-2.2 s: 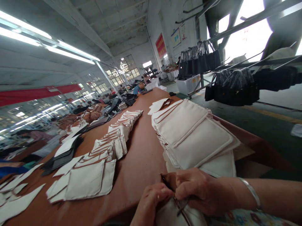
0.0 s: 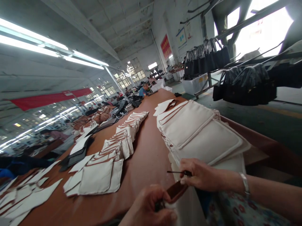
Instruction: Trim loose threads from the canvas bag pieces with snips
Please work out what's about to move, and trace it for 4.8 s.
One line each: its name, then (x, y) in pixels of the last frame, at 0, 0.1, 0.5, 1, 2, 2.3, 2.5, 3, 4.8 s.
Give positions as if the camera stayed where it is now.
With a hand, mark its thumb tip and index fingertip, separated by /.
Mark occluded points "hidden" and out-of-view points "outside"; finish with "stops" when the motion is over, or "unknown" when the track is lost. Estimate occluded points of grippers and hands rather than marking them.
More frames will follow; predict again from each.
dark metal thread snips: (179, 173) (181, 173) (188, 175) (189, 184) (188, 180) (191, 174) (190, 181) (205, 191) (148, 132)
cream canvas bag piece with brown lining: (185, 204) (194, 206) (199, 212) (199, 212) (203, 213) (203, 211) (202, 213) (202, 213) (152, 154)
left hand: (174, 219)/(166, 213) (182, 212)/(182, 207) (200, 213)/(188, 202) (194, 197)/(190, 203) (196, 192)/(193, 201) (192, 194)/(193, 200) (192, 193)/(195, 202) (188, 184)/(189, 200) unknown

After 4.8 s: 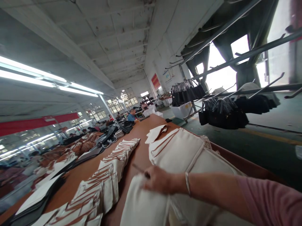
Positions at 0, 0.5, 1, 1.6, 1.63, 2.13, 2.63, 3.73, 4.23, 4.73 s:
dark metal thread snips: (142, 171) (187, 129) (184, 140) (189, 151) (189, 151) (178, 137) (182, 150) outside (187, 221) outside
cream canvas bag piece with brown lining: (179, 153) (179, 153) (179, 160) (189, 165) (189, 165) (194, 173) outside outside outside outside
right hand: (142, 181)/(147, 181) (187, 132)/(190, 131) (186, 145)/(189, 145) (191, 156)/(195, 157) (191, 157)/(195, 158) (181, 139)/(184, 140) (182, 159)/(179, 157) outside outside outside

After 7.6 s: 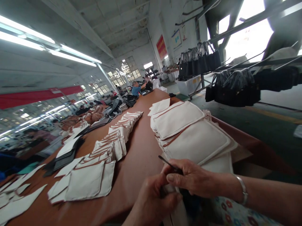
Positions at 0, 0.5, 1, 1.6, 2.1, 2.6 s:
dark metal thread snips: (171, 165) (180, 170) (176, 171) (188, 175) (189, 163) (186, 173)
cream canvas bag piece with brown lining: (176, 210) (186, 206) (189, 207) (190, 207) (196, 204) (195, 206)
left hand: (182, 201)/(182, 197) (180, 190)/(174, 195) (178, 187)/(178, 194) (174, 177)/(181, 196) (185, 191)/(179, 201) (182, 190)/(177, 203)
right hand: (169, 180)/(167, 179) (182, 190)/(184, 187) (182, 190)/(181, 185) (186, 186)/(186, 190) (188, 179)/(187, 182) (188, 193)/(194, 193)

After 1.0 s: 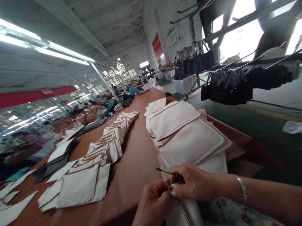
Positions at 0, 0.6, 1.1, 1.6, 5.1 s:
dark metal thread snips: (170, 174) (182, 178) (183, 165) (180, 176) (165, 178)
cream canvas bag piece with brown lining: (184, 212) (184, 212) (190, 209) (189, 212) hidden
cream canvas bag piece with brown lining: (174, 119) (174, 119) (174, 119) (174, 119) (178, 214)
left hand: (172, 191)/(173, 198) (168, 181)/(175, 200) (179, 195)/(173, 206) (176, 195)/(171, 209) (170, 208)/(169, 207)
right hand: (177, 194)/(175, 188) (179, 191)/(180, 194) (181, 184)/(181, 186) (181, 198)/(188, 197) (176, 203)/(166, 191)

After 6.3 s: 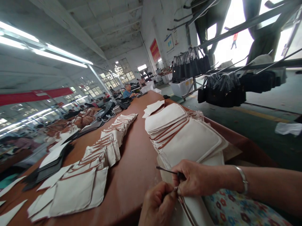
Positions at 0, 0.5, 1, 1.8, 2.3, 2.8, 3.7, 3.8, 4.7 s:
dark metal thread snips: (170, 171) (182, 173) (184, 173) (187, 172) (163, 192) (174, 176) (172, 174) (172, 177) (166, 176)
cream canvas bag piece with brown lining: (190, 211) (184, 211) (193, 218) (189, 216) (200, 222) (179, 217) (178, 213) (179, 212) (179, 207)
left hand: (175, 192)/(176, 203) (169, 183)/(175, 205) (183, 199)/(179, 212) (166, 200)/(167, 219) (185, 193)/(186, 202) unknown
right hand: (181, 195)/(179, 191) (185, 193)/(181, 194) (195, 205)/(196, 209) (186, 200)/(192, 198) (174, 217)/(163, 198) (180, 191)/(178, 184) (176, 195)/(177, 194) (177, 193)/(177, 193) (179, 185)/(176, 186)

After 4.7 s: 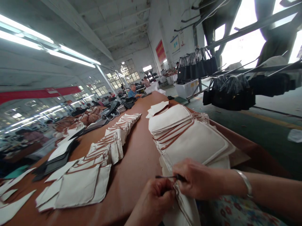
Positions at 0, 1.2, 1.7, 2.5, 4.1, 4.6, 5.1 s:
dark metal thread snips: (170, 177) (177, 167) (175, 180) (180, 173) (177, 180) (134, 155) (185, 98)
cream canvas bag piece with brown lining: (182, 210) (194, 207) (198, 214) (197, 213) (190, 202) (130, 163) hidden
left hand: (175, 196)/(177, 200) (171, 192)/(177, 192) (171, 194)/(178, 196) (186, 197)/(183, 206) unknown
right hand: (182, 187)/(179, 188) (184, 189)/(180, 186) (189, 199)/(188, 199) (188, 195)/(184, 193) (179, 199)/(182, 196) (134, 151)/(140, 151) (181, 102)/(183, 105)

